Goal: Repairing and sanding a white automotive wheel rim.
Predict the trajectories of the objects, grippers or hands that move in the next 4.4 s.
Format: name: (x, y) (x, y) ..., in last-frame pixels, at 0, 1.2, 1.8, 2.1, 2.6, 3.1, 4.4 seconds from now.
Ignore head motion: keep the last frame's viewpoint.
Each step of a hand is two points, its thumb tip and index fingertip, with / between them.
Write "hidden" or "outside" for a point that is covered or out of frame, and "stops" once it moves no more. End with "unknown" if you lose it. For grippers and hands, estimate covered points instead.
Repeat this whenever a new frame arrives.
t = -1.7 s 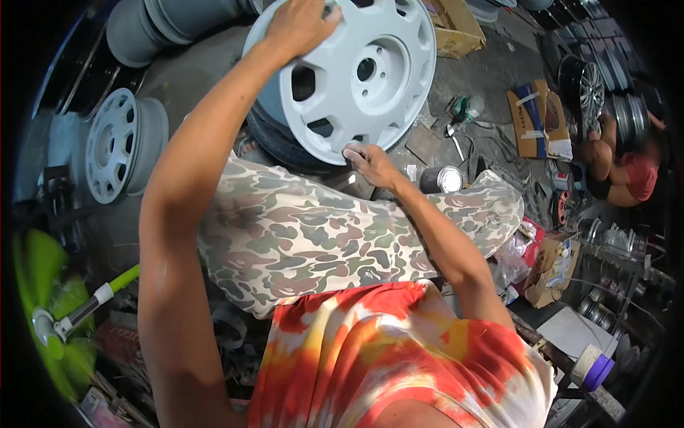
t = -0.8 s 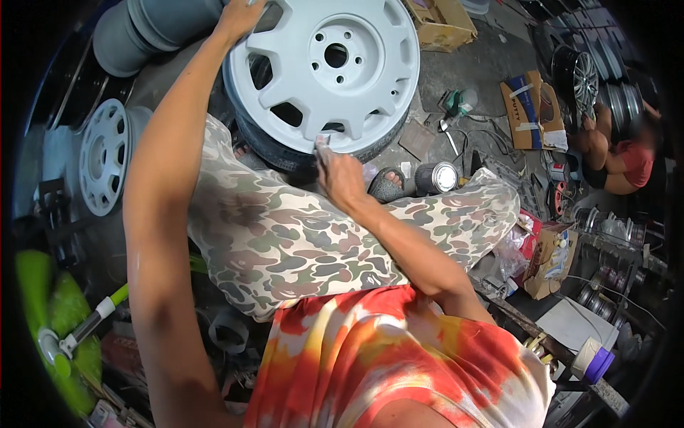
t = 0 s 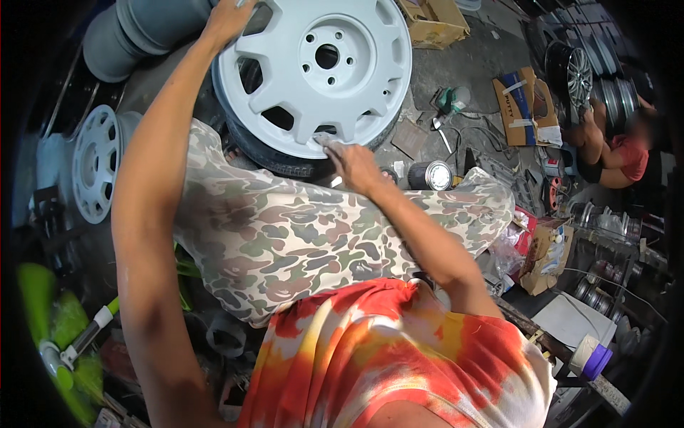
small gray sandpaper piece: (323, 140) (359, 152) (359, 136) (362, 123) (374, 125) (369, 124) (356, 137)
right hand: (331, 153)/(317, 136) (361, 157)/(354, 152) (371, 154)/(354, 133) (364, 134)/(361, 130) (374, 134)/(378, 134) (380, 131)/(374, 130) (366, 154)/(356, 126)

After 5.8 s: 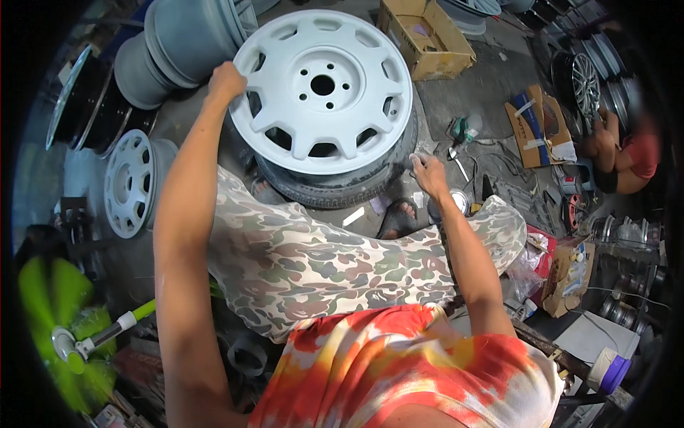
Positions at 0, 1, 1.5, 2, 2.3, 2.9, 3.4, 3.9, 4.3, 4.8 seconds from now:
white wheel rim: (322, 87) (324, 85) (329, 88) (326, 82) (336, 90) (353, 95) (360, 100) (348, 91) (336, 92) (336, 92)
small gray sandpaper piece: (415, 158) (390, 106) (394, 106) (459, 116) (463, 130) (493, 134) (425, 249) hidden hidden hidden
yellow sanding pad: hidden hidden hidden hidden hidden hidden (424, 250) (424, 250) (460, 224) (527, 168)
left hand: (239, 78)/(232, 73) (325, 180)/(327, 169) (332, 182)/(335, 173) (335, 168)/(336, 163) (369, 173)/(365, 162) (368, 173)/(368, 154) (353, 192)/(373, 171) (323, 212)/(320, 171) (330, 213)/(314, 176) (330, 110)/(314, 86)
right hand: (411, 157)/(414, 160) (396, 110)/(400, 109) (408, 110)/(405, 108) (456, 115)/(456, 112) (458, 132)/(459, 128) (492, 135)/(485, 125) (422, 245)/(422, 249) (423, 243)/(432, 243) (431, 253)/(445, 253) (523, 175)/(521, 181)

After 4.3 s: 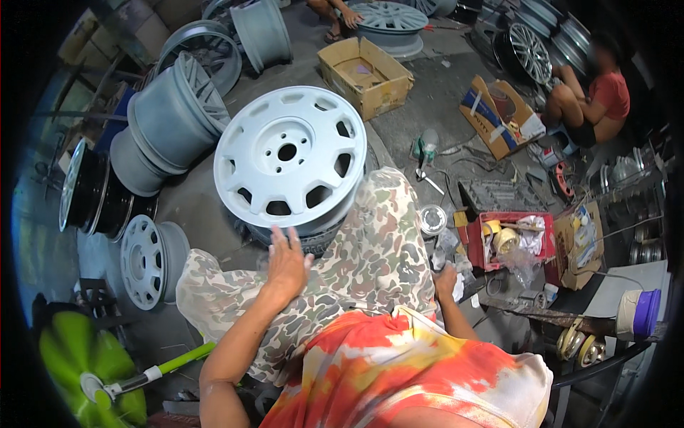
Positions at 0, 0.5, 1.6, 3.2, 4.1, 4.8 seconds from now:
yellow sanding pad: (429, 234) (459, 155) (418, 144) (193, 123) (201, 125) (192, 128)
white cloth rag: (458, 287) hidden hidden (282, 201) (300, 163) (308, 123)
left hand: (307, 257)/(286, 229) (282, 170)/(266, 153) (348, 173)/(349, 180) (187, 134)/(189, 135) (195, 140)/(194, 143) (189, 139)/(188, 143)
right hand: (428, 272)/(442, 268) (473, 164)/(475, 171) (433, 150)/(438, 151) (280, 249)/(286, 249) (342, 167)/(342, 160) (325, 124)/(336, 108)

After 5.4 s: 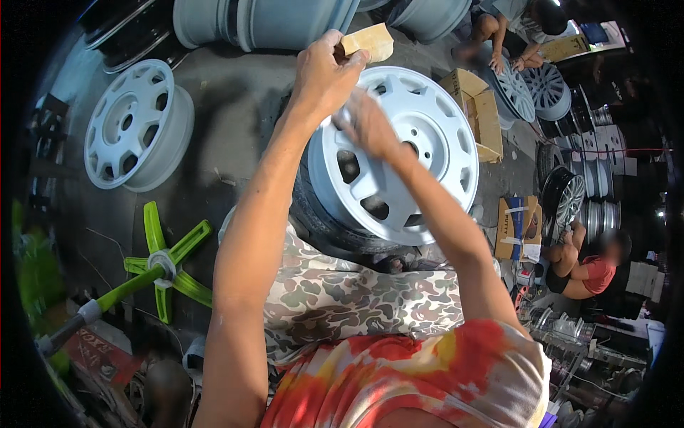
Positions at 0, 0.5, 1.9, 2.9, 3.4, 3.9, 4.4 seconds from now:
yellow sanding pad: (367, 45) (384, 46) (443, 176) (373, 109) (427, 93) (461, 159) (427, 99)
white cloth rag: (344, 112) (484, 164) (379, 95) (335, 82) (354, 72) (337, 74) (341, 74)
left hand: (372, 50)/(358, 49) (360, 50)/(349, 51) (394, 112)/(374, 103) (348, 83)/(327, 73) (369, 83)/(339, 80) (362, 89)/(337, 81) (362, 85)/(335, 79)
right hand: (344, 116)/(346, 96) (467, 165)/(473, 157) (446, 185)/(450, 178) (380, 134)/(376, 113) (414, 105)/(415, 90) (454, 172)/(456, 159) (414, 110)/(413, 100)

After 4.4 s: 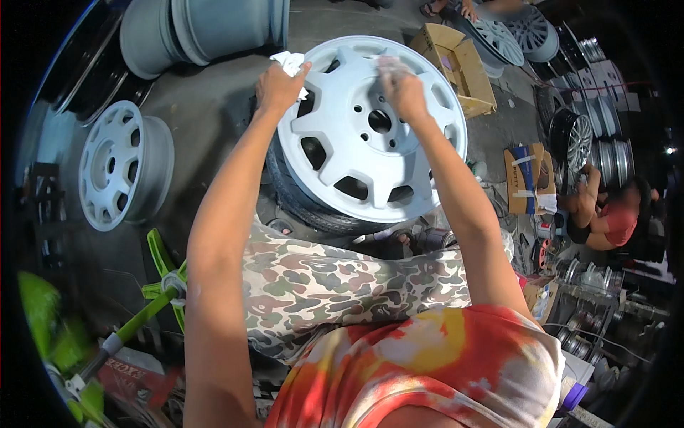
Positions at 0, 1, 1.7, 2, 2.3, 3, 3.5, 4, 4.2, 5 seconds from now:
yellow sanding pad: (383, 64) (392, 63) (394, 67) (388, 64) (400, 71) (443, 148) (441, 148) (438, 145) (430, 142) (393, 52)
white cloth rag: (290, 65) (391, 166) (375, 259) (369, 235) hidden hidden hidden hidden hidden hidden
left hand: (310, 70)/(285, 72) (386, 194)/(400, 170) (376, 263)/(376, 250) (362, 134)/(337, 98) (373, 104)/(345, 72) (418, 153)/(421, 124) (369, 94)/(341, 81) (386, 94)/(360, 82) (413, 116)/(400, 98) (314, 57)/(300, 65)
right hand: (370, 79)/(369, 70) (397, 73)/(394, 65) (395, 76)/(398, 68) (390, 72)/(389, 63) (402, 80)/(400, 73) (445, 164)/(445, 150) (442, 161)/(443, 148) (436, 160)/(439, 147) (426, 157)/(429, 142) (391, 67)/(391, 59)

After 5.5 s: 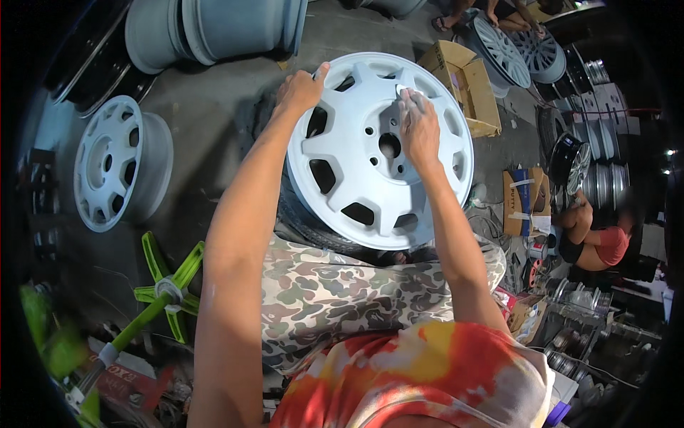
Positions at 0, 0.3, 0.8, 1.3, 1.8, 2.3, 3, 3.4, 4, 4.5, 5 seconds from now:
yellow sanding pad: (402, 92) (394, 84) (371, 65) (358, 64) (329, 94) (332, 82) (354, 103) (380, 175) (297, 194) (451, 85) (408, 63)
left hand: (326, 66)/(303, 81) (322, 65)/(303, 84) (328, 61)/(311, 80) (327, 59)/(311, 80) (312, 50)/(309, 73) (318, 51)/(312, 74) (360, 90)/(322, 63) (355, 96)/(327, 72) (315, 64)/(318, 81) (292, 70)/(295, 85) (300, 69)/(299, 84)
right hand: (402, 92)/(403, 82) (395, 94)/(396, 85) (372, 82)/(371, 69) (362, 81)/(360, 69) (337, 115)/(333, 100) (329, 101)/(323, 86) (364, 121)/(357, 102) (381, 207)/(375, 185) (329, 208)/(304, 193) (443, 80)/(443, 79) (402, 68)/(401, 60)

